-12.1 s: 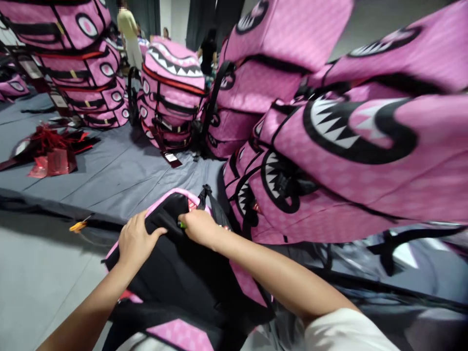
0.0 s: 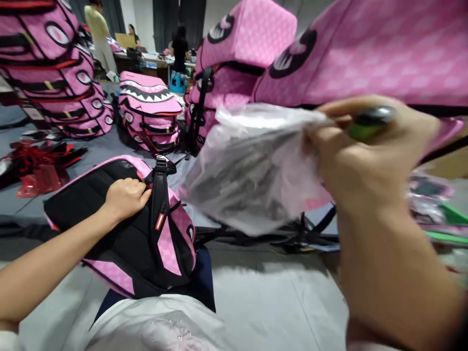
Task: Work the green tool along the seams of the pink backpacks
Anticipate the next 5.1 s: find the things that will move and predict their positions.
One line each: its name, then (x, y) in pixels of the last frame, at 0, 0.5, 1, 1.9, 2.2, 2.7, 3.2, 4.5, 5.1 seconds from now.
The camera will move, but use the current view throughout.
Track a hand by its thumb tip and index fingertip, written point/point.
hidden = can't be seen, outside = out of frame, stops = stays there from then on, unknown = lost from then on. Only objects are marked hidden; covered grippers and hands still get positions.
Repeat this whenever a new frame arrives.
pink backpack with black back panel: (124, 226) (121, 229) (140, 228) (139, 228) (139, 224) (141, 218) (132, 211) (128, 208) (129, 207)
green pen-shaped tool: (368, 124) (199, 195) (194, 178) (191, 213) (176, 217) (195, 209) (190, 199) (182, 195) (184, 196)
clear plastic bag of black parts: (256, 171) (189, 182) (188, 174) (185, 169) stops
left hand: (150, 188)/(140, 192) (147, 187)/(143, 191) (160, 179)/(153, 182) (151, 206)/(147, 200) (157, 212)/(154, 204) (155, 209)/(147, 199) (165, 213)/(162, 212) (163, 210)/(163, 213) (164, 208)/(164, 212)
right hand: (314, 117)/(302, 119) (202, 199)/(196, 197) (195, 178)/(194, 175) (186, 215)/(186, 212) (176, 214)/(178, 202) (191, 195)/(185, 202) (178, 197)/(181, 203) (166, 201)/(173, 205) (171, 199)/(176, 201)

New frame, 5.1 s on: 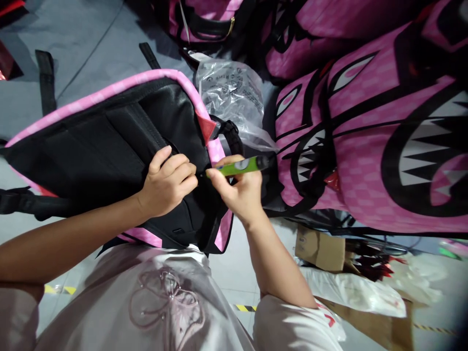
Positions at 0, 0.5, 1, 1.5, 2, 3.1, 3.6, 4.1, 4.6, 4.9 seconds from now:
pink backpack with black back panel: (132, 161) (132, 160) (136, 168) (150, 191) (152, 201) (151, 196) (153, 192) (148, 194) stops
green pen-shaped tool: (240, 167) (238, 165) (253, 165) (216, 195) (188, 226) (203, 178) (199, 177) (193, 175) stops
left hand: (194, 175)/(192, 180) (199, 176)/(192, 179) (196, 178)/(191, 180) (188, 134)/(202, 102) (168, 161)/(225, 113) (182, 144)/(212, 96) (176, 136)/(205, 89) stops
right hand: (212, 166)/(219, 170) (212, 165)/(218, 172) (220, 164)/(223, 170) (199, 179)/(198, 163) (178, 209)/(166, 202) (191, 182)/(186, 169) (188, 177)/(181, 173) (185, 178)/(179, 168) (187, 178)/(181, 169) (188, 180)/(182, 173)

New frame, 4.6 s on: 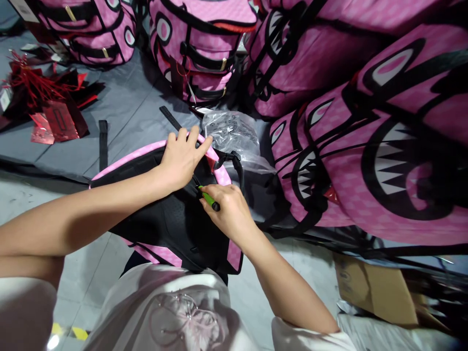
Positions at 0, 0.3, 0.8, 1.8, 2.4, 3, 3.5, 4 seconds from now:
green pen-shaped tool: (208, 198) (207, 197) (208, 195) (197, 199) (199, 195) (194, 185) (187, 182) (190, 183)
left hand: (194, 165)/(209, 137) (194, 166)/(210, 138) (191, 167)/(210, 137) (168, 169)/(210, 133) (173, 159)/(185, 128) (170, 158)/(191, 128) (172, 155)/(190, 130) (174, 153)/(191, 130)
right hand: (201, 198)/(196, 191) (202, 199)/(197, 194) (204, 198)/(198, 191) (186, 200)/(187, 186) (188, 194)/(187, 184) (186, 186)/(182, 179) (182, 183)/(178, 177) (184, 183)/(179, 177)

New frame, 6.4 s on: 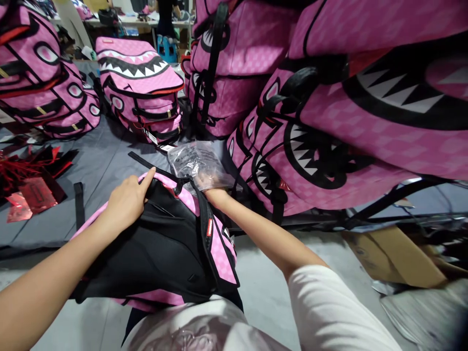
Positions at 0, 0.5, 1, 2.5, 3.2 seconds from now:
pink backpack with black back panel: (157, 244) (158, 243) (156, 245) (152, 260) (156, 250)
green pen-shaped tool: hidden hidden hidden (204, 220) (164, 211)
left hand: (143, 195)/(151, 170) (145, 195)/(151, 168) (145, 196)/(151, 168) (176, 221)/(171, 225) (140, 219)/(126, 193)

